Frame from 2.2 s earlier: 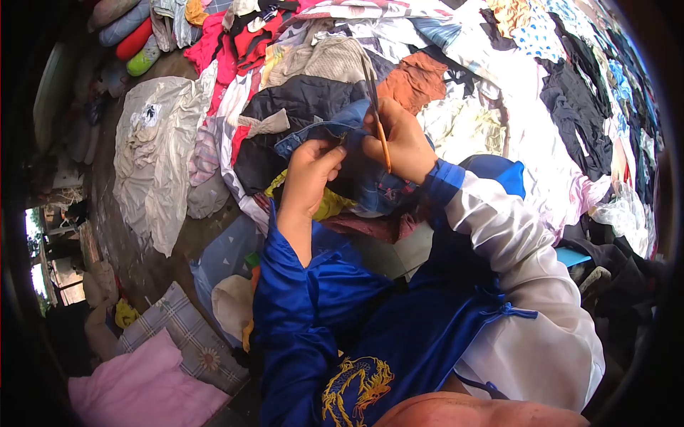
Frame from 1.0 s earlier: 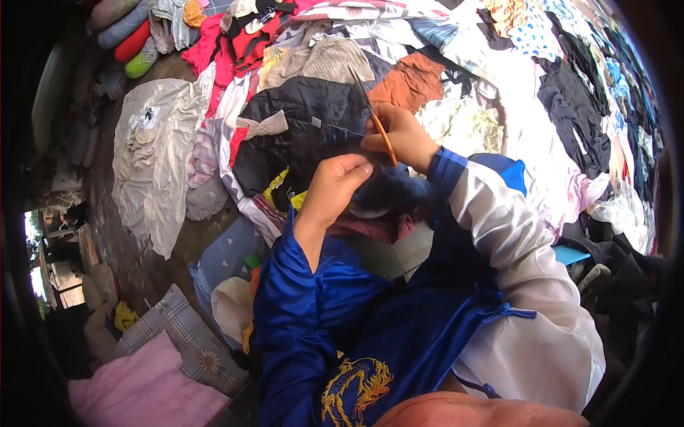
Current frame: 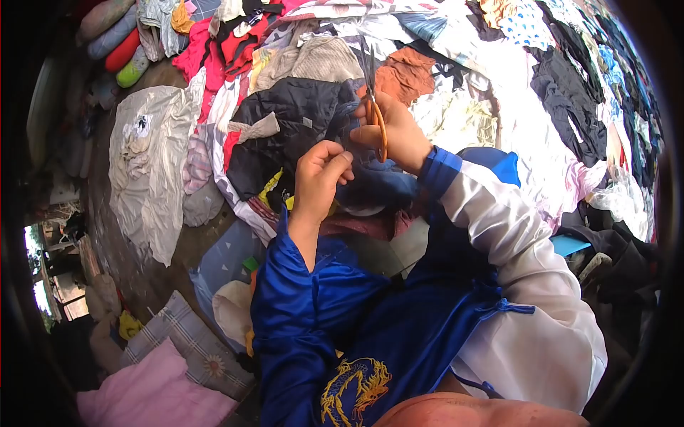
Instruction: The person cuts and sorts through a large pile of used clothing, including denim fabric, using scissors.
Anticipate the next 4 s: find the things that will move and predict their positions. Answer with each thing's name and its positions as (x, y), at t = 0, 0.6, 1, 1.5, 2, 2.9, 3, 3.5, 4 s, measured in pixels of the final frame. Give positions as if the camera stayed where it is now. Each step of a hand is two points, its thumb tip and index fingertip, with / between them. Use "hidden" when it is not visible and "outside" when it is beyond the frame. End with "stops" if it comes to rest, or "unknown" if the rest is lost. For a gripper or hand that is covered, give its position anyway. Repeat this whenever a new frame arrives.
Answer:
orange-handled scissors: (372, 100) (375, 88) (363, 106) (363, 112) (353, 119) (345, 169) (343, 174) (346, 166) (347, 163)
blue denim garment: (369, 171) (375, 169) (368, 179) (380, 181) (396, 174) (329, 111) (328, 107) (339, 112) (334, 106)
left hand: (347, 154)/(349, 158) (354, 147)/(358, 153) (355, 151)/(358, 154) (363, 170)/(367, 175) (369, 175)/(365, 180) (284, 133)/(290, 118) (284, 132)/(291, 116) (292, 130)/(300, 116) (299, 127)/(301, 111)
right hand: (355, 137)/(361, 115) (356, 128)/(363, 110) (346, 142)/(354, 124) (353, 146)/(361, 129) (354, 149)/(360, 135) (340, 171)/(348, 210) (338, 177)/(349, 214) (344, 170)/(350, 206) (347, 167)/(351, 201)

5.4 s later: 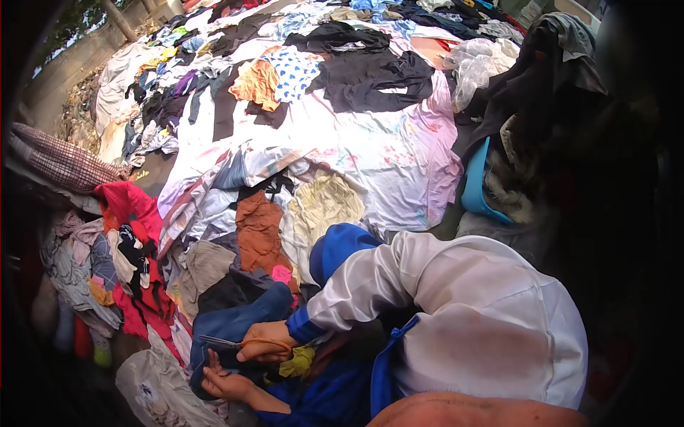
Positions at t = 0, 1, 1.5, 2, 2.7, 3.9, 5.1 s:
orange-handled scissors: (244, 345) (227, 337) (226, 316) (227, 329) (227, 314) (221, 309) (508, 215)
blue denim garment: (235, 323) (262, 340) (281, 335) (275, 342) (280, 331) (285, 332) (293, 305)
left hand: (201, 369)/(209, 367) (244, 341)/(246, 338) (245, 338)/(249, 340) (245, 337)/(252, 332) (248, 330)/(252, 328) (246, 330)/(256, 329) (247, 313)/(259, 316)
right hand: (238, 357)/(266, 359) (243, 341)/(235, 329) (236, 326)/(236, 318) (235, 335)/(233, 323) (239, 338)/(241, 320) (236, 329)/(234, 310) (507, 219)/(509, 219)

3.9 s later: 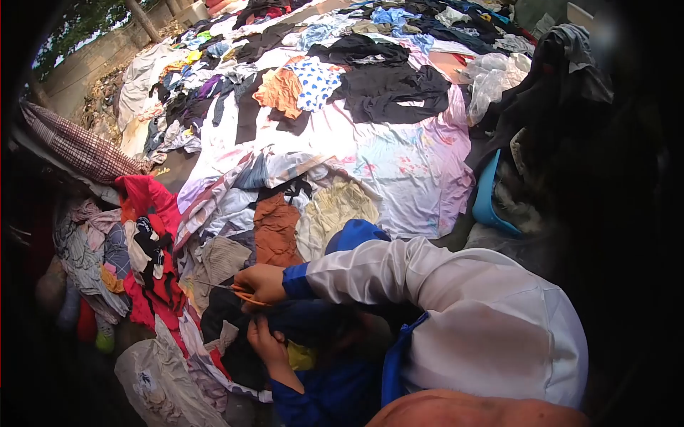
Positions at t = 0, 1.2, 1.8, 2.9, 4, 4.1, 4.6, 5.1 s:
orange-handled scissors: (236, 290) (516, 226) (509, 231) (233, 306) (238, 308) (238, 310) (243, 318) (241, 319)
blue denim garment: (294, 318) (303, 296) (298, 301) (272, 319) (292, 304) (292, 307) (292, 297) (289, 291)
left hand: (257, 314)/(266, 315) (259, 300)/(270, 305) (255, 307)/(265, 310) (250, 330)/(256, 329) (268, 316)/(255, 308) (268, 316)/(258, 307) (272, 321)/(275, 318) (269, 318)/(271, 318)
right hand: (248, 311)/(248, 293) (515, 229)/(517, 229) (508, 235)/(511, 238) (241, 326)/(249, 310) (254, 317)/(249, 305) (254, 317)/(250, 305) stops

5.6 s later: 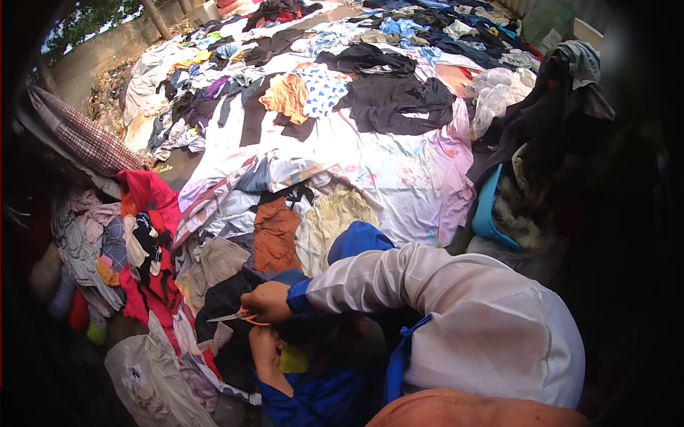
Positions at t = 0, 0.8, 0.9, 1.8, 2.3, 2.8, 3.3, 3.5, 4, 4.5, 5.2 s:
orange-handled scissors: (242, 315) (399, 37) (391, 38) (236, 309) (243, 326) (292, 115) (239, 318) (244, 326) (245, 331) (239, 328) (243, 332)
blue denim garment: (291, 312) (288, 315) (289, 314) (231, 307) (222, 313) (248, 303) (235, 297) (221, 308) (218, 310) (224, 308) (228, 308)
left hand: (268, 319)/(276, 323) (256, 322)/(266, 329) (254, 321)/(265, 327) (210, 334)/(221, 335) (211, 335)/(219, 336) (213, 333)/(225, 334) (211, 330)/(221, 332) (209, 334)/(220, 336) (210, 332)/(221, 333) (216, 326)/(228, 329) (218, 335)/(229, 344)
right hand: (255, 318)/(253, 307) (388, 34)/(395, 49) (379, 35)/(384, 48) (233, 319)/(246, 323) (241, 334)/(260, 339) (295, 115)/(274, 136) (237, 327)/(258, 332) (241, 334)/(261, 338) (244, 338)/(265, 342) (238, 331)/(259, 341) (253, 343)/(267, 344)

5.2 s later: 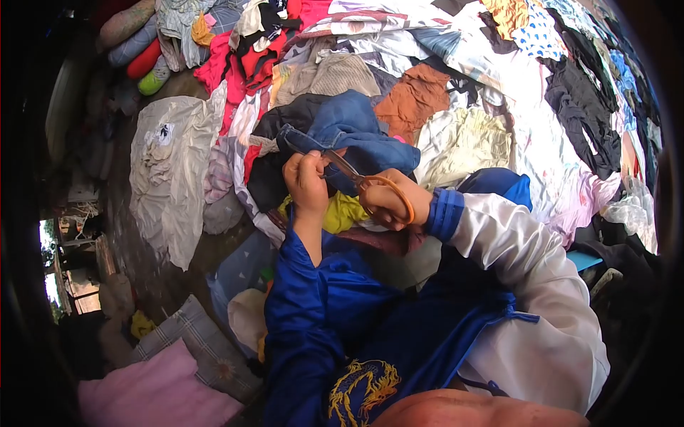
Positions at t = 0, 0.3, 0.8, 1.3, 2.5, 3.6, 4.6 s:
orange-handled scissors: (360, 178) (354, 192) (359, 149) (369, 140) (383, 136) (373, 182) (373, 185)
blue denim garment: (353, 133) (361, 137) (383, 140) (380, 176) (369, 175) (362, 151) (361, 149)
left hand: (313, 154)/(316, 171) (271, 152)/(280, 164) (343, 167)/(344, 182) (359, 172)/(363, 186) (343, 161)/(349, 168) (333, 155)/(339, 167) (324, 161)/(330, 172)
right hand: (361, 201)/(375, 214) (354, 218)/(371, 229) (366, 174)/(373, 152) (373, 162)/(375, 149) (369, 153)/(387, 157) (367, 191)/(389, 212) (372, 200)/(391, 215)

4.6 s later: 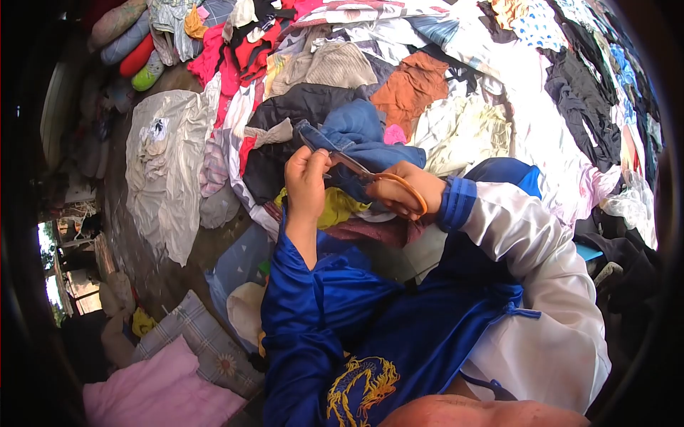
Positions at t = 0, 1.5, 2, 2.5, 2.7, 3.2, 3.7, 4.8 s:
orange-handled scissors: (372, 176) (378, 197) (360, 153) (375, 128) (378, 125) (384, 124) (381, 132) (383, 104)
blue denim garment: (358, 139) (355, 141) (389, 159) (385, 179) (382, 172) (387, 165) (388, 179) (374, 165)
left hand: (320, 152)/(326, 163) (277, 152)/(280, 160) (348, 176)/(347, 184) (356, 168)/(353, 164) (352, 159)/(349, 156) (361, 155)/(357, 152) (360, 162)/(357, 158) (346, 155)/(346, 156)
right hand: (371, 192)/(391, 207) (373, 217)/(387, 219) (367, 174)/(369, 156) (369, 159)/(372, 143) (370, 155)/(376, 142) (374, 150)/(382, 137) (373, 157)/(384, 142) (369, 142)/(373, 129)

